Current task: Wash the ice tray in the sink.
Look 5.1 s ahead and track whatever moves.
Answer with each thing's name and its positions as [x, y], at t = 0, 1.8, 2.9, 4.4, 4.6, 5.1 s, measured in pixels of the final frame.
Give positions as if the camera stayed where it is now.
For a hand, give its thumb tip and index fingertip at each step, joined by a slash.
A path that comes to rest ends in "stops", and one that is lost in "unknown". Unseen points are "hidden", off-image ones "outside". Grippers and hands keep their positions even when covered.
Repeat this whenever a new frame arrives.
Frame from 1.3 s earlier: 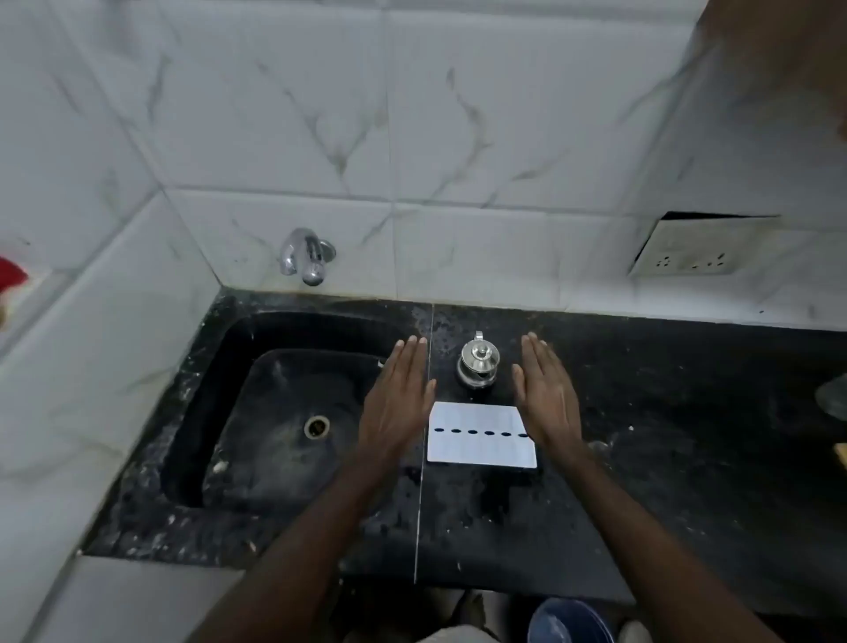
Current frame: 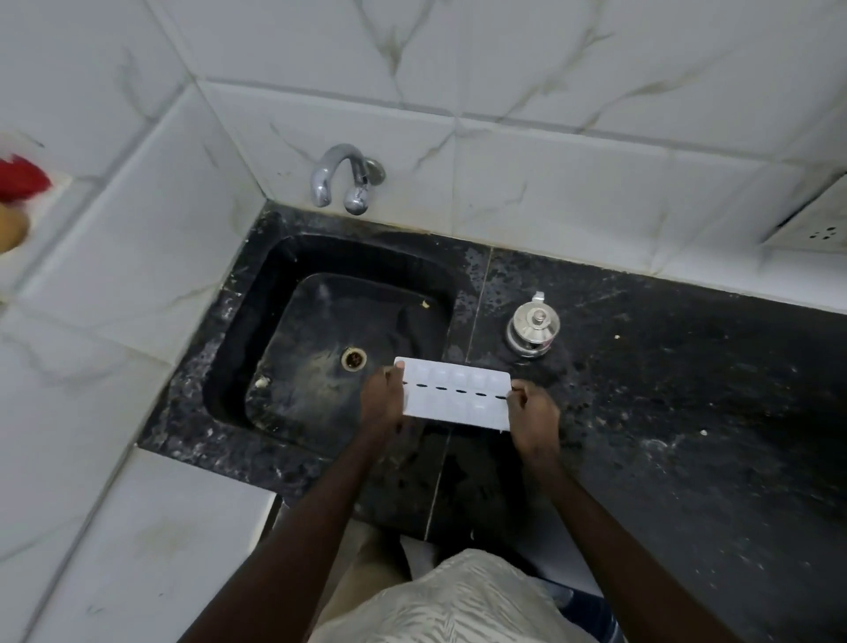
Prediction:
white ice cube tray: [454, 392] [376, 303] [388, 330] [373, 315] [371, 318] [366, 311]
left hand: [399, 360]/[405, 385] [326, 279]/[339, 288] [342, 300]/[358, 311] [322, 298]/[337, 308] [321, 292]/[336, 303] [313, 289]/[328, 299]
right hand: [515, 399]/[508, 392] [355, 200]/[364, 208] [362, 301]/[361, 296] [328, 300]/[341, 306] [345, 291]/[351, 293] [321, 296]/[337, 296]

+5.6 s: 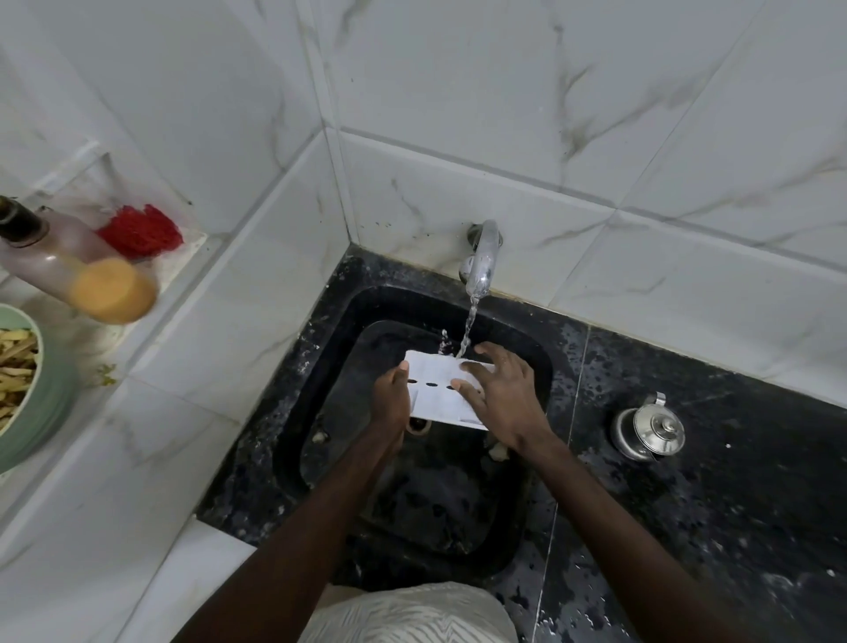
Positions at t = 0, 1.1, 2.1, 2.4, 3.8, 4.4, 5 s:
white ice cube tray: [457, 392] [436, 395] [431, 399] [410, 398] [410, 392] [400, 392] [394, 387]
left hand: [402, 366]/[416, 376] [389, 376]/[394, 383] [380, 375]/[385, 385] [376, 389]/[374, 389] [409, 392]/[402, 386] [397, 391]/[387, 387] [380, 379]/[372, 375]
right hand: [459, 379]/[466, 369] [448, 383]/[448, 378] [450, 389]/[448, 386] [443, 407]/[450, 404] [454, 391]/[446, 387] stops

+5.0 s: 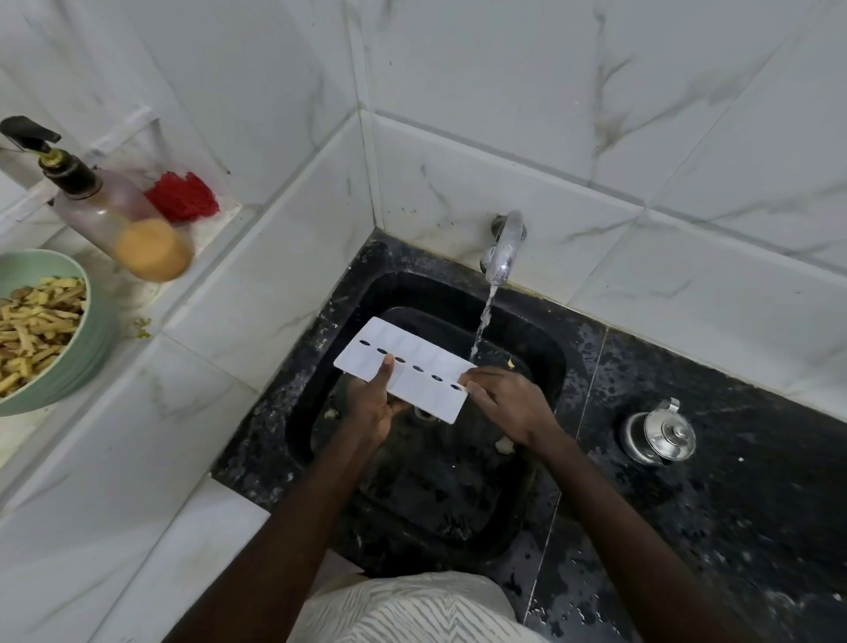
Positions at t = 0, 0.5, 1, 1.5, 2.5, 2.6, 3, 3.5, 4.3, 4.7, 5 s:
white ice cube tray: [408, 369] [424, 375] [439, 378] [475, 398] [435, 361] [435, 364] [432, 357] [432, 352] [409, 355] [425, 351] [443, 439]
left hand: [395, 359]/[387, 356] [401, 358]/[396, 358] [411, 360]/[415, 358] [444, 364]/[450, 362] [409, 343]/[418, 343] [418, 348]/[424, 344] [413, 350]/[412, 344] [428, 356]/[414, 351] [400, 352]/[388, 346] [415, 371]/[414, 352] [384, 361]/[418, 393]
right hand: [470, 378]/[461, 376] [475, 378]/[467, 361] [474, 381]/[472, 349] [460, 357]/[469, 324] [452, 377]/[440, 349] [450, 376]/[443, 347] [457, 380]/[448, 350] [459, 386]/[459, 354] [452, 381]/[464, 355] [463, 401]/[455, 388] [467, 398]/[457, 385]

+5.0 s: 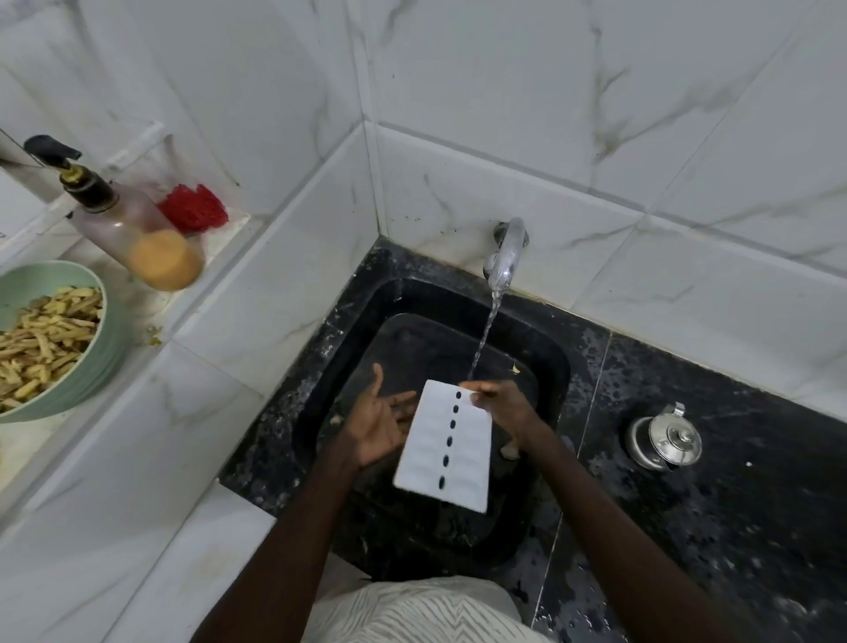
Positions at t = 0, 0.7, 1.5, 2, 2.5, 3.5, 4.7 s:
white ice cube tray: [447, 444] [461, 427] [467, 430] [458, 409] [462, 409] [440, 394] [467, 384]
left hand: [389, 366]/[423, 399] [431, 374]/[437, 378] [436, 375]/[443, 375] [420, 372]/[424, 368] [429, 370]/[431, 367] [403, 366]/[396, 363] [437, 373]/[434, 368]
right hand: [471, 403]/[462, 391] [459, 376]/[456, 373] [459, 374]/[455, 355] [467, 378]/[467, 363] [463, 373]/[463, 370] [481, 386]/[468, 375] [478, 373]/[474, 371]

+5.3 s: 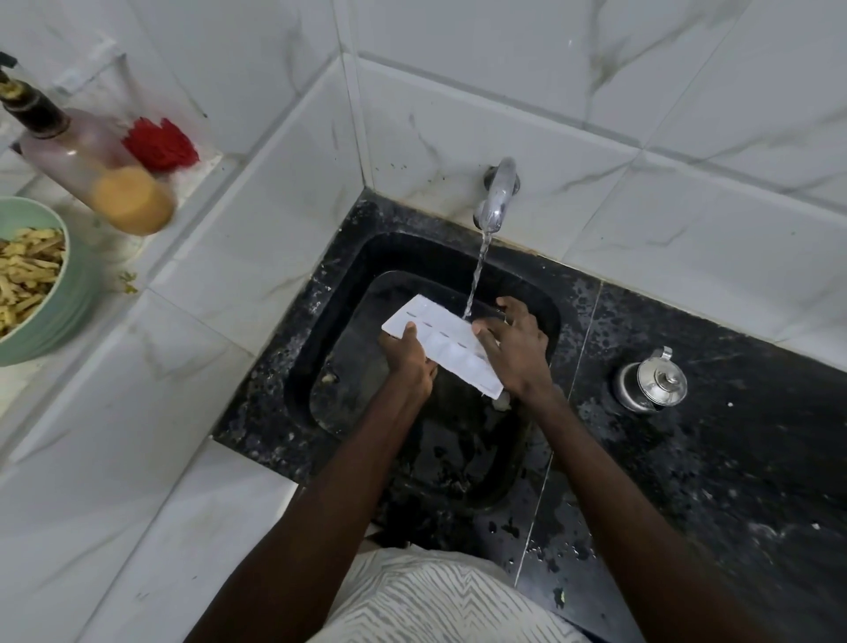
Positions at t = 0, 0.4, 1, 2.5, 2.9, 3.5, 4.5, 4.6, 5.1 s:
white ice cube tray: [446, 343] [439, 341] [436, 328] [432, 322] [424, 318] [404, 325] [402, 322] [403, 324] [441, 347]
left hand: [415, 329]/[410, 325] [411, 329]/[402, 331] [406, 322]/[399, 316] [409, 314]/[402, 306] [404, 318]/[399, 309] [371, 322]/[369, 313] [362, 320]/[361, 309] [366, 322]/[365, 312] [409, 316]/[405, 310]
right hand: [480, 328]/[475, 329] [466, 348]/[459, 344] [466, 331]/[458, 330] [455, 337]/[459, 333] [448, 328]/[452, 326] [463, 326]/[464, 322] [461, 331]/[460, 318] [461, 330]/[466, 307] [445, 322]/[453, 293]

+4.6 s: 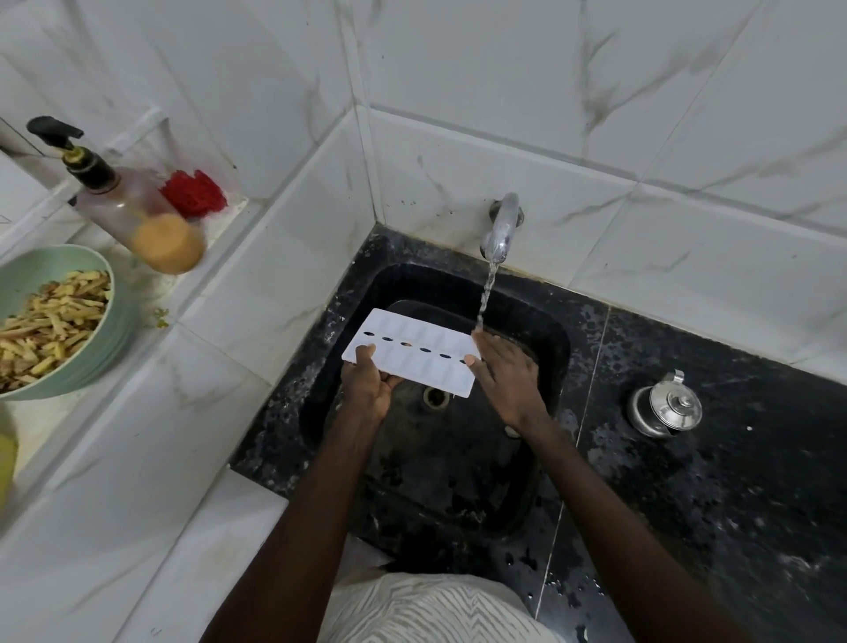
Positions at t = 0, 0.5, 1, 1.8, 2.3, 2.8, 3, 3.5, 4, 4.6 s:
white ice cube tray: [414, 351] [452, 373] [468, 386] [426, 367] [449, 381] [447, 373] [442, 371] [434, 364] [447, 363] [467, 373]
left hand: [378, 350]/[378, 341] [420, 344]/[416, 338] [430, 331]/[434, 340] [397, 327]/[395, 342] [436, 373]/[431, 392] [444, 367]/[435, 363] [439, 364]/[430, 360] [428, 359]/[422, 354] [441, 356]/[432, 351] [461, 363]/[451, 356]
right hand: [471, 357]/[475, 334] [455, 349]/[462, 321] [450, 366]/[449, 329] [467, 392]/[464, 377] [479, 403]/[468, 408] [494, 386]/[493, 373] [489, 384]/[488, 372] [482, 374]/[479, 365] [493, 368]/[484, 357] [476, 333]/[473, 316]

